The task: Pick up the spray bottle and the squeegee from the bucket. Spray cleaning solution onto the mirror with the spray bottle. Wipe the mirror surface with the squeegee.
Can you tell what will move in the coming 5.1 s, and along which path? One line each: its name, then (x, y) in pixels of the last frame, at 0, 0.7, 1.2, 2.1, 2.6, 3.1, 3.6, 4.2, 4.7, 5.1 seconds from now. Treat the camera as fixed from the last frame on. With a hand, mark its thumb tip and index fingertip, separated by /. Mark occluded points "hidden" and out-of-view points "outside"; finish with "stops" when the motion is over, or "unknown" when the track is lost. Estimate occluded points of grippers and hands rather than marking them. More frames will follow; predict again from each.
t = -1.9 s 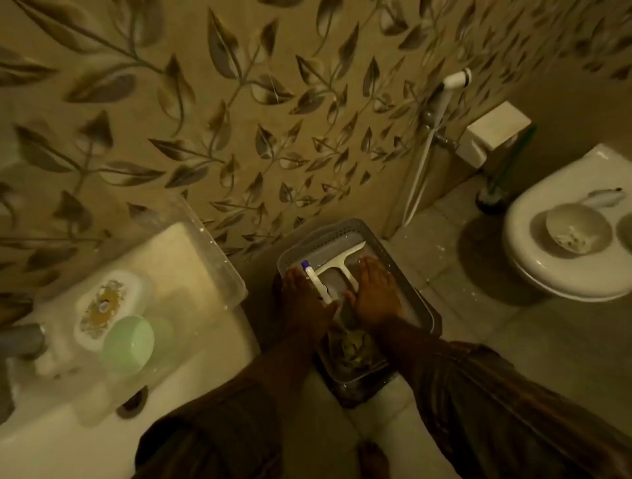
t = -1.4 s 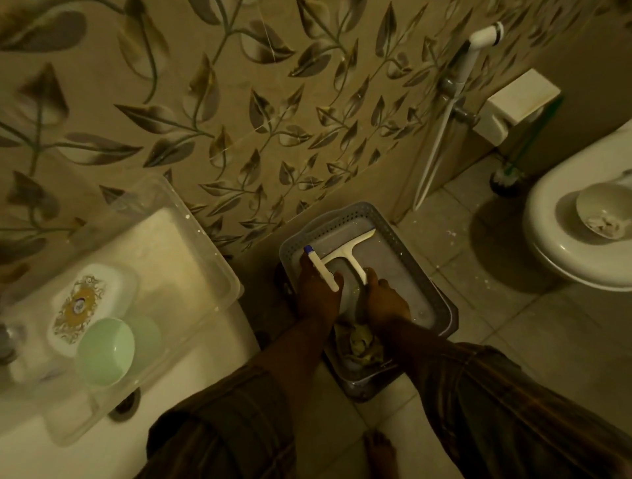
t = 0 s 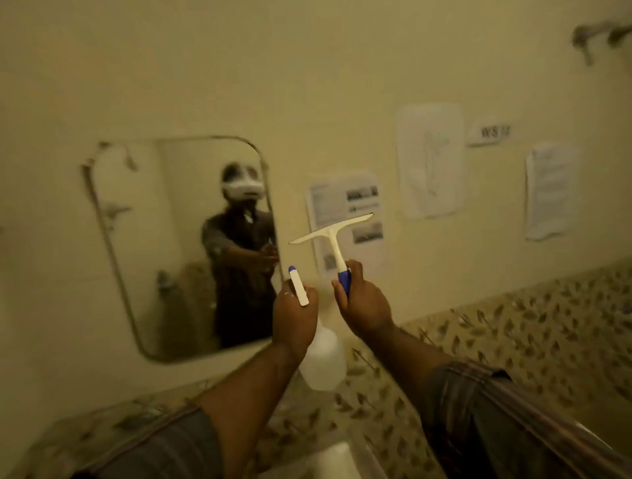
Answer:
white spray bottle with blue nozzle: (318, 341) (145, 286) (162, 285) (184, 311) (158, 296) (167, 283) (169, 298) (160, 307) (129, 289) (107, 313)
white squeegee with blue grip: (337, 249) (221, 174) (221, 176) (278, 332) (234, 158) (235, 162) (258, 278) (269, 308) (201, 169) (191, 192)
left hand: (310, 285)/(312, 289) (144, 208)/(158, 226) (166, 214)/(176, 228) (186, 238)/(190, 252) (162, 215)/(178, 234) (168, 205)/(178, 220) (171, 227)/(176, 238) (166, 229)/(176, 248) (132, 204)/(143, 225) (114, 235)/(125, 250)
right hand: (333, 281)/(345, 269) (209, 195)/(218, 189) (214, 199)/(232, 171) (271, 358)/(288, 340) (236, 177)/(224, 191) (236, 178)/(224, 189) (257, 301)/(248, 313) (268, 329)/(257, 350) (202, 184)/(195, 199) (192, 212)/(195, 217)

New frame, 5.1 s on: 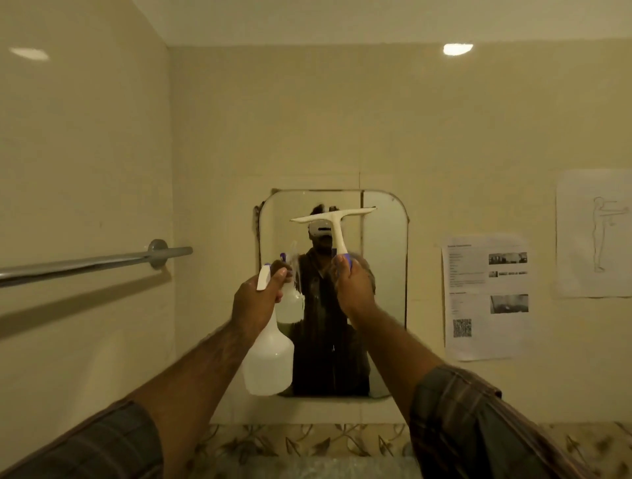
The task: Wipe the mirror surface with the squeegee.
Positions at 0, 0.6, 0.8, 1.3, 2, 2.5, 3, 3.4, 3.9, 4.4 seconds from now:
white spray bottle with blue nozzle: (269, 342) (273, 369) (267, 368) (246, 336) (233, 354) (228, 375) (237, 351) (243, 349) (235, 362) (227, 375)
white squeegee with blue grip: (339, 236) (334, 421) (328, 409) (306, 199) (290, 322) (293, 416) (318, 239) (310, 210) (299, 343) (319, 367)
left hand: (280, 269)/(284, 283) (282, 295)/(281, 308) (277, 291)/(279, 314) (257, 256)/(261, 277) (243, 277)/(246, 297) (240, 295)/(240, 318) (251, 273)/(252, 302) (258, 272)/(256, 297) (247, 285)/(251, 305) (244, 293)/(247, 320)
right hand: (342, 256)/(338, 260) (339, 450)/(335, 460) (329, 438)/(326, 447) (307, 229)/(301, 241) (290, 351)/(285, 356) (292, 444)/(290, 456) (318, 262)/(311, 266) (309, 228)/(304, 238) (300, 372)/(295, 379) (316, 400)/(306, 411)

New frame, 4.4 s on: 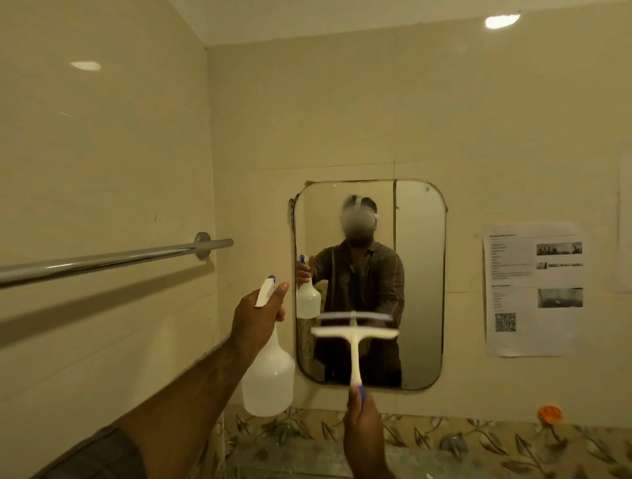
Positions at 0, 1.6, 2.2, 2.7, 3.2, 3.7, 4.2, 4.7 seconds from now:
white spray bottle with blue nozzle: (269, 359) (307, 351) (334, 329) (339, 346) (346, 367) (297, 351) (265, 344) (258, 362)
white squeegee with blue grip: (354, 357) (413, 344) (418, 210) (424, 353) (438, 374) (417, 203) (342, 206) (329, 286)
left hand: (283, 283)/(286, 308) (320, 280)/(320, 303) (343, 256)/(343, 269) (347, 280)/(346, 289) (359, 289)/(357, 317) (305, 276)/(305, 301) (275, 275)/(270, 296) (267, 293)/(263, 309)
right hand: (352, 387)/(343, 398) (401, 370)/(395, 376) (414, 230)/(408, 240) (420, 383)/(413, 391) (435, 405)/(429, 414) (411, 228)/(398, 239) (343, 232)/(343, 233) (329, 316)/(329, 316)

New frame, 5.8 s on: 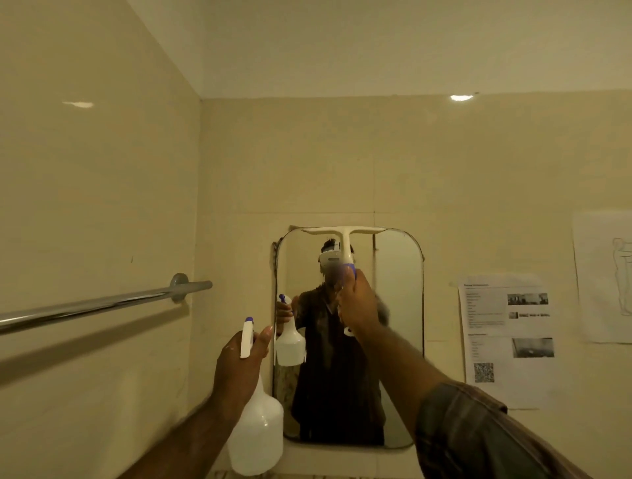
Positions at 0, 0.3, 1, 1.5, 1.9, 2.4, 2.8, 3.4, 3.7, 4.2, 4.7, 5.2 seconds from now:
white spray bottle with blue nozzle: (257, 409) (261, 411) (276, 430) (296, 403) (293, 424) (314, 442) (317, 415) (296, 436) (310, 455) (309, 437) (244, 430) (222, 448)
white squeegee with blue grip: (347, 248) (339, 319) (361, 405) (376, 249) (380, 341) outside (413, 288) (421, 341) (429, 466) (406, 397) (354, 247) (336, 390)
left hand: (268, 329)/(266, 342) (273, 334)/(270, 349) (288, 350)/(284, 365) (303, 328)/(301, 336) (305, 348)/(301, 359) (321, 361)/(315, 373) (322, 336)/(319, 345) (304, 355)/(301, 368) (319, 374)/(315, 386) (314, 348)/(314, 373) (264, 357)/(253, 377) (243, 374)/(236, 390)
right hand: (346, 268)/(342, 275) (337, 351)/(332, 348) (362, 442)/(351, 452) (379, 268)/(370, 282) (383, 374)/(371, 374) outside (413, 319)/(396, 326) (426, 373)/(409, 380) outside (402, 437)/(396, 451) (350, 275)/(344, 283) (330, 430)/(337, 427)

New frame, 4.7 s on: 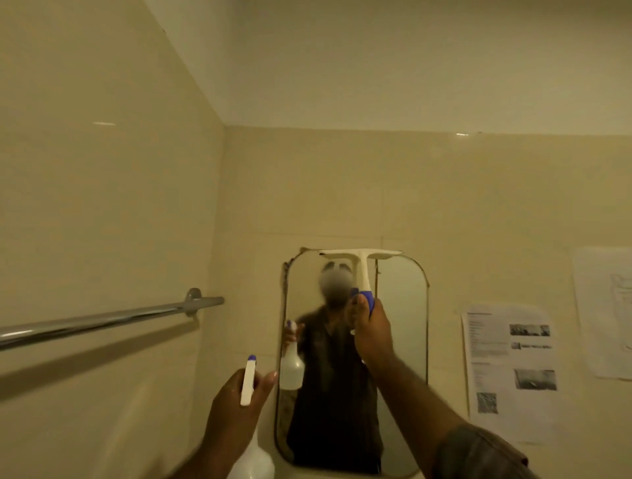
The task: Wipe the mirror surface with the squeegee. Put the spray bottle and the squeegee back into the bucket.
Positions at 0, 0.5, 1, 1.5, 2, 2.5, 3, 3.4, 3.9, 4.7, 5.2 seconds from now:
white spray bottle with blue nozzle: (254, 446) (232, 464) outside outside outside outside outside outside (353, 464) outside outside
white squeegee with blue grip: (363, 272) (340, 413) (321, 364) (316, 313) (331, 470) (406, 294) (386, 422) outside (458, 404) outside outside
left hand: (275, 374)/(264, 394) (255, 390)/(246, 406) (253, 401)/(245, 412) (227, 425)/(219, 433) (242, 427)/(238, 433) (293, 418)/(288, 419) (299, 440)/(292, 449) (315, 450)/(308, 464) (368, 370)/(362, 379) outside outside
right hand: (360, 299)/(353, 306) (333, 454)/(340, 451) (318, 407)/(319, 407) (313, 343)/(320, 332) outside (399, 318)/(391, 326) (386, 460)/(381, 471) outside (453, 456)/(460, 446) outside outside

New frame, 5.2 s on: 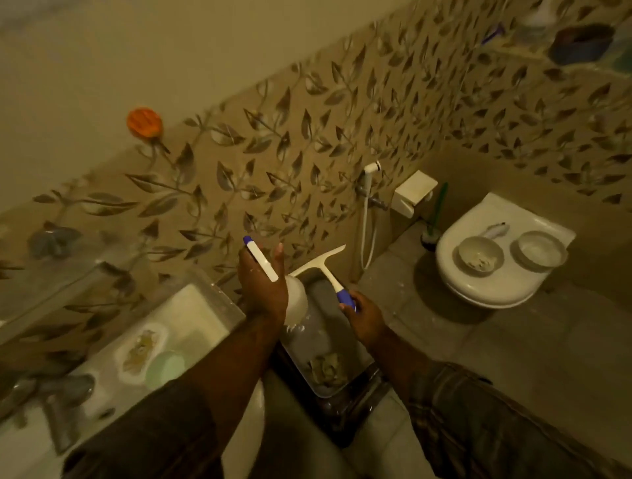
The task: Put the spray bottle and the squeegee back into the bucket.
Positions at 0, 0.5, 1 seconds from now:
white spray bottle with blue nozzle: (286, 291) (299, 314) (304, 320)
white squeegee with blue grip: (331, 278) (324, 310) (324, 312)
left hand: (280, 246)/(258, 248) (296, 285)/(276, 287) (303, 295)/(282, 295)
right hand: (341, 306)/(344, 297) (334, 332)/(334, 328) (335, 331)/(338, 327)

